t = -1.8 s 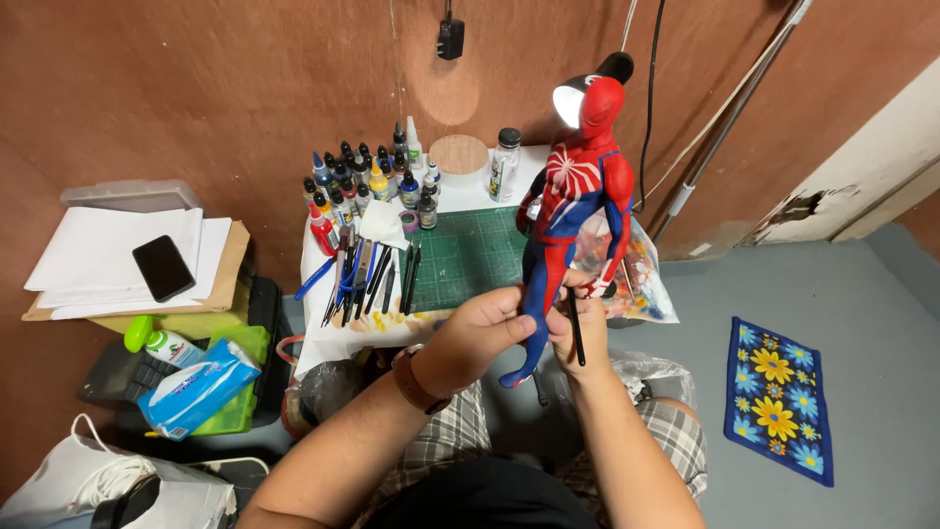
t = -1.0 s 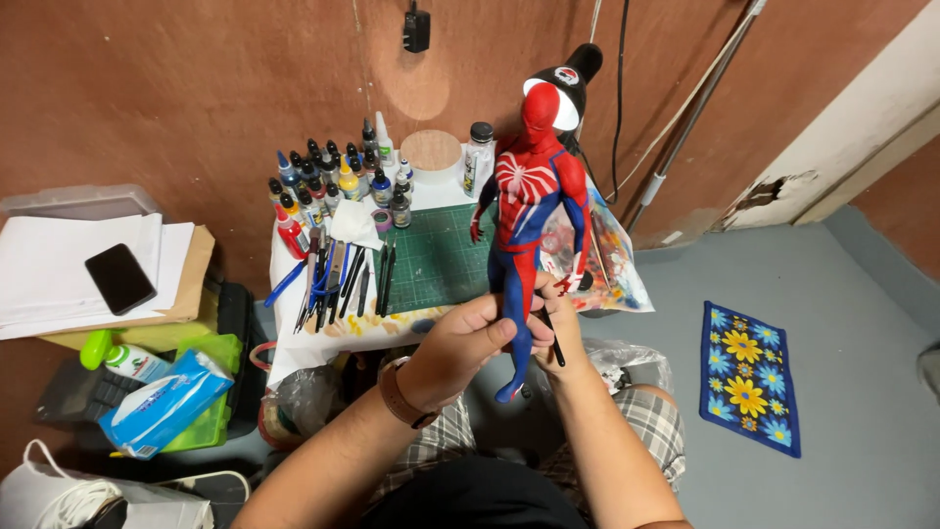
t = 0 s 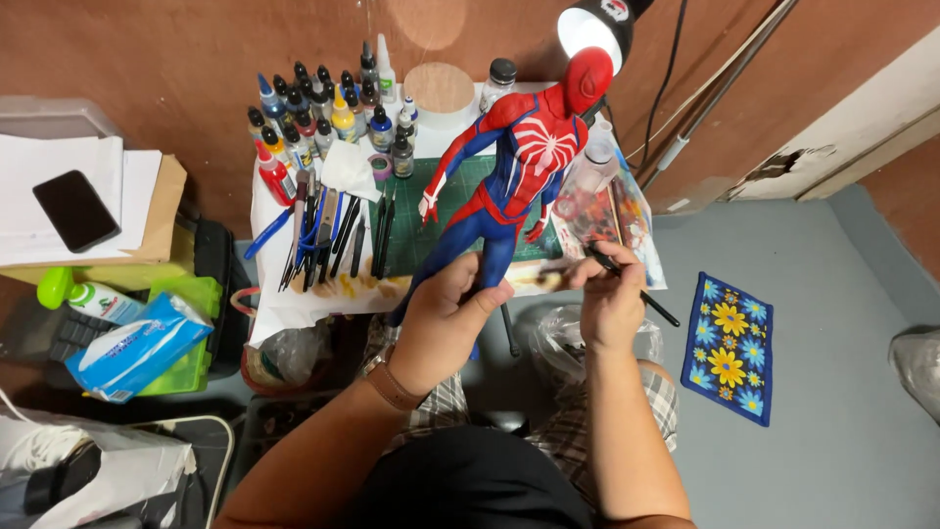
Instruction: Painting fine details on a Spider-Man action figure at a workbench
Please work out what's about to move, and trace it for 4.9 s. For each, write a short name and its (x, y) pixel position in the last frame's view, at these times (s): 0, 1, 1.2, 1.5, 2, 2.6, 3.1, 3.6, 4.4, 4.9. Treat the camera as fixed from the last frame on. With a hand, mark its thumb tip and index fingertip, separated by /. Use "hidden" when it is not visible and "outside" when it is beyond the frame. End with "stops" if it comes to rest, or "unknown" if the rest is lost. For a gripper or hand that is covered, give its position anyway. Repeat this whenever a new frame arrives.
Spider-Man action figure: (504, 210) (495, 223) (499, 220) (486, 219) (478, 233) (484, 236) (495, 249) (520, 273) (538, 287) (534, 287)
black fine-tipped paintbrush: (627, 279) (617, 282) (622, 279) (614, 271) (587, 248) (583, 248) (665, 315) (611, 332) (598, 364) (604, 357)
left hand: (509, 285)/(504, 278) (489, 291)/(486, 275) (494, 295)/(496, 282) (486, 293)/(490, 286) (478, 300)/(485, 297) (484, 302)/(489, 301) (490, 315)/(493, 308) (507, 344)/(500, 316) (519, 369)/(522, 317) (521, 364)/(513, 306)
right hand: (643, 266)/(606, 244) (599, 265)/(606, 256) (598, 262)/(603, 255) (591, 257)/(595, 249) (561, 241)/(558, 243) (561, 242)/(557, 246) (637, 302)/(643, 290) (571, 316)/(592, 305) (557, 334)/(569, 327) (565, 327)/(577, 321)

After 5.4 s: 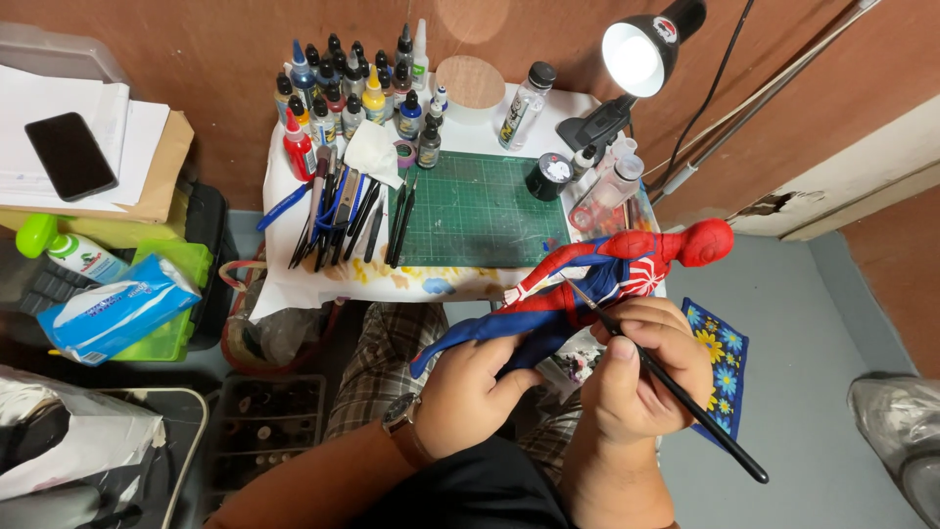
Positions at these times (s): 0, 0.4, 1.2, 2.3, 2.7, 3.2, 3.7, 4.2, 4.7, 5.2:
black fine-tipped paintbrush: (661, 375) (658, 375) (653, 372) (652, 370) (649, 368) stops

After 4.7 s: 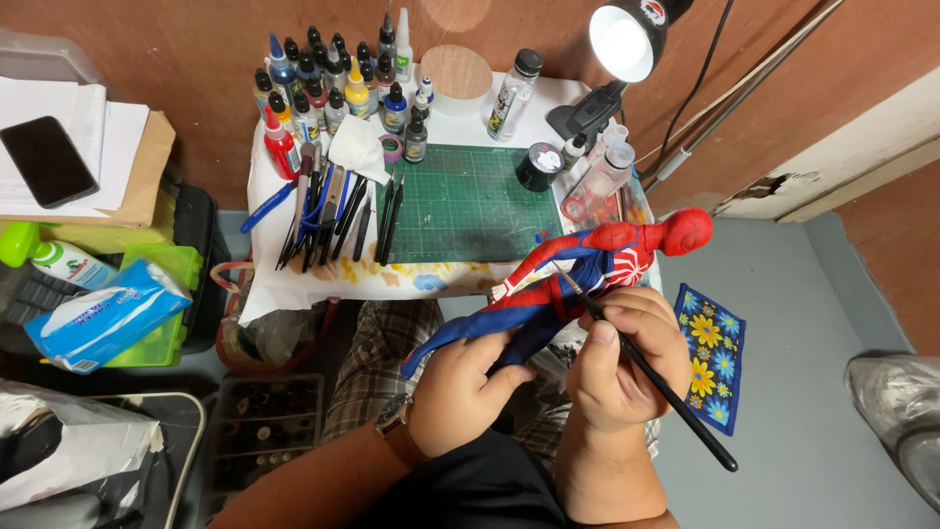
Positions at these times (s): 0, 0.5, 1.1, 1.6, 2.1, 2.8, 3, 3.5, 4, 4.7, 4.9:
right hand: (605, 322)/(608, 318) (599, 323)/(602, 316) (596, 324)/(600, 316) (593, 321)/(598, 317) (591, 323)/(596, 317) (589, 322)/(595, 320) (589, 321)/(595, 319) (592, 323)/(596, 319) (589, 322)/(593, 319) stops

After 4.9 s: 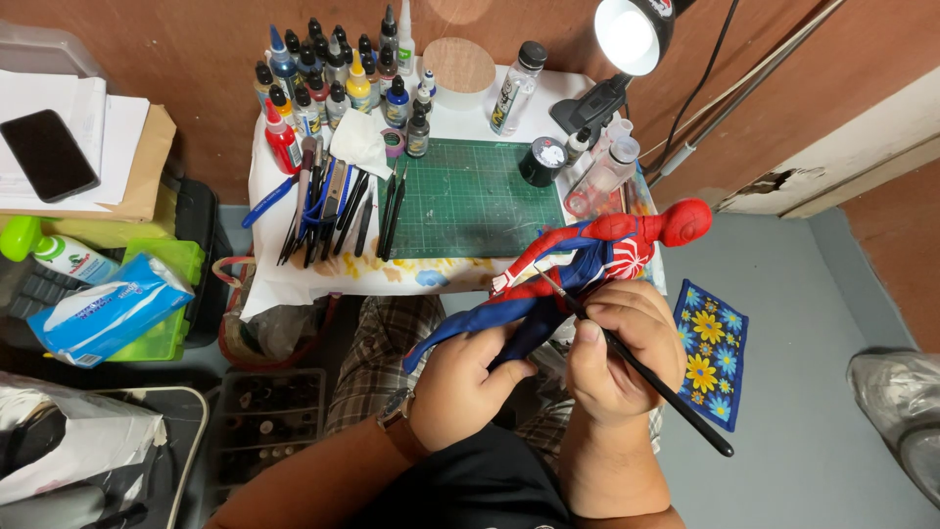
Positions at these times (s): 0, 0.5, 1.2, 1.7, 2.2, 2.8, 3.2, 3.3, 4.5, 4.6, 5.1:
Spider-Man action figure: (555, 287) (556, 286) (562, 299) (555, 291) (558, 289) (558, 290) (559, 290) (558, 291) (550, 283) (541, 279) (515, 239)
black fine-tipped paintbrush: (629, 354) (627, 355) (629, 360) (649, 361) (657, 362) (652, 362) (651, 361) (652, 360) (679, 378) (688, 379) (703, 373)
left hand: (530, 366)/(527, 319) (529, 368)/(533, 321) (539, 384)/(548, 361) (534, 370)/(537, 335) (534, 364)/(533, 306) (534, 365)/(533, 309) (534, 365)/(532, 311) (535, 365)/(531, 310) (523, 357)/(523, 310) (522, 351)/(517, 310) (502, 308)/(498, 281)
right hand: (590, 316)/(597, 318) (591, 318)/(597, 318) (591, 317)/(595, 315) (616, 320)/(617, 318) (622, 323)/(625, 318) (619, 320)/(622, 316) (617, 321)/(621, 314) (618, 320)/(621, 315) (640, 341)/(643, 335) (653, 347)/(652, 343) (674, 342)/(677, 340)

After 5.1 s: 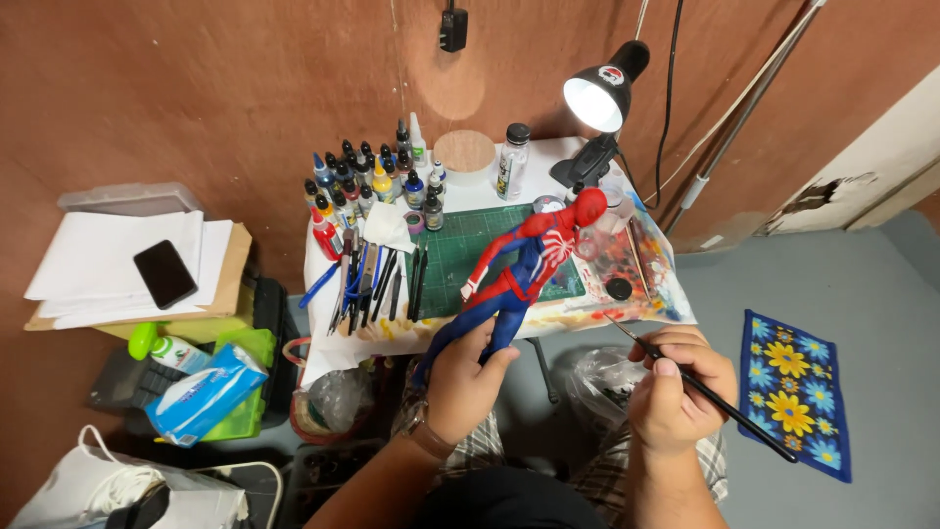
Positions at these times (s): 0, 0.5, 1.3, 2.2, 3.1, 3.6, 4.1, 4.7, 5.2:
Spider-Man action figure: (517, 287) (449, 195) (439, 123) (423, 113) (437, 116) (546, 263) (578, 307) (595, 316) (595, 315)
black fine-tipped paintbrush: (695, 384) (697, 413) (676, 413) (674, 412) (680, 416) (755, 429) (619, 364) (629, 363) (628, 361)
left hand: (513, 348)/(509, 326) (470, 259)/(483, 253) (463, 187)/(473, 180) (457, 171)/(463, 154) (473, 185)/(484, 174) (567, 350)/(573, 356) (592, 395)/(600, 369) (595, 412)/(609, 392) (597, 416)/(607, 398)
right hand: (662, 358)/(666, 355) (666, 390)/(665, 390) (648, 403)/(644, 404) (646, 402)/(643, 401) (652, 405)/(649, 404) (749, 437)/(749, 418) (586, 340)/(597, 335) (598, 338)/(607, 335) (594, 334)/(602, 332)

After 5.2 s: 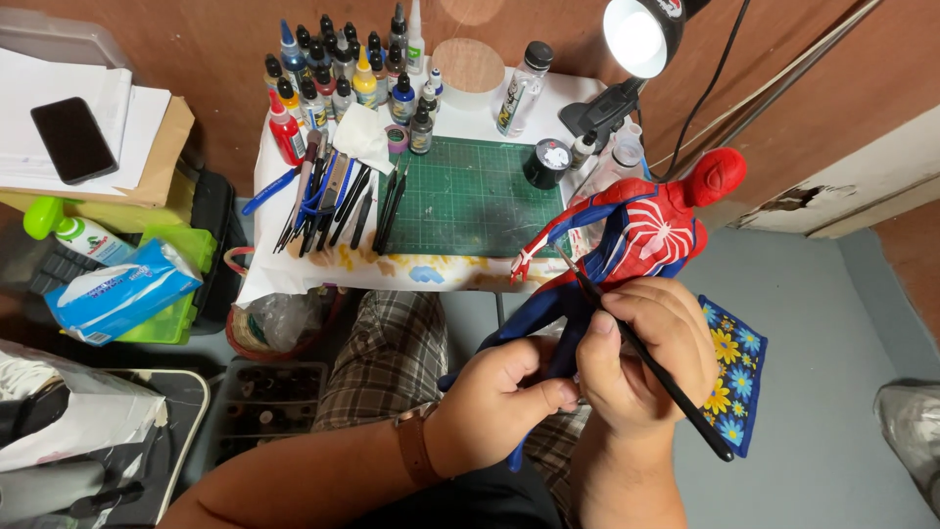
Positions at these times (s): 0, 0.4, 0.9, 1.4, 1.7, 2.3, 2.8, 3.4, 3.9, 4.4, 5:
black fine-tipped paintbrush: (639, 347) (633, 345) (629, 344) (629, 345) (628, 345) (634, 348) (629, 346) (624, 344) stops
left hand: (575, 393)/(590, 375) (573, 394)/(590, 368) (571, 393)/(588, 370) (571, 393)/(588, 362) (571, 394)/(589, 360) (568, 392)/(583, 384) (571, 393)/(582, 387) (567, 393)/(577, 390) (565, 392)/(578, 385) (565, 394)/(573, 395) (564, 392)/(577, 384)
right hand: (606, 309)/(613, 307) (602, 308)/(609, 306) (600, 307)/(606, 308) (600, 310)/(602, 310) (599, 311)/(601, 311) (604, 310)/(607, 313) (601, 307)/(601, 309) (595, 307)/(596, 308) stops

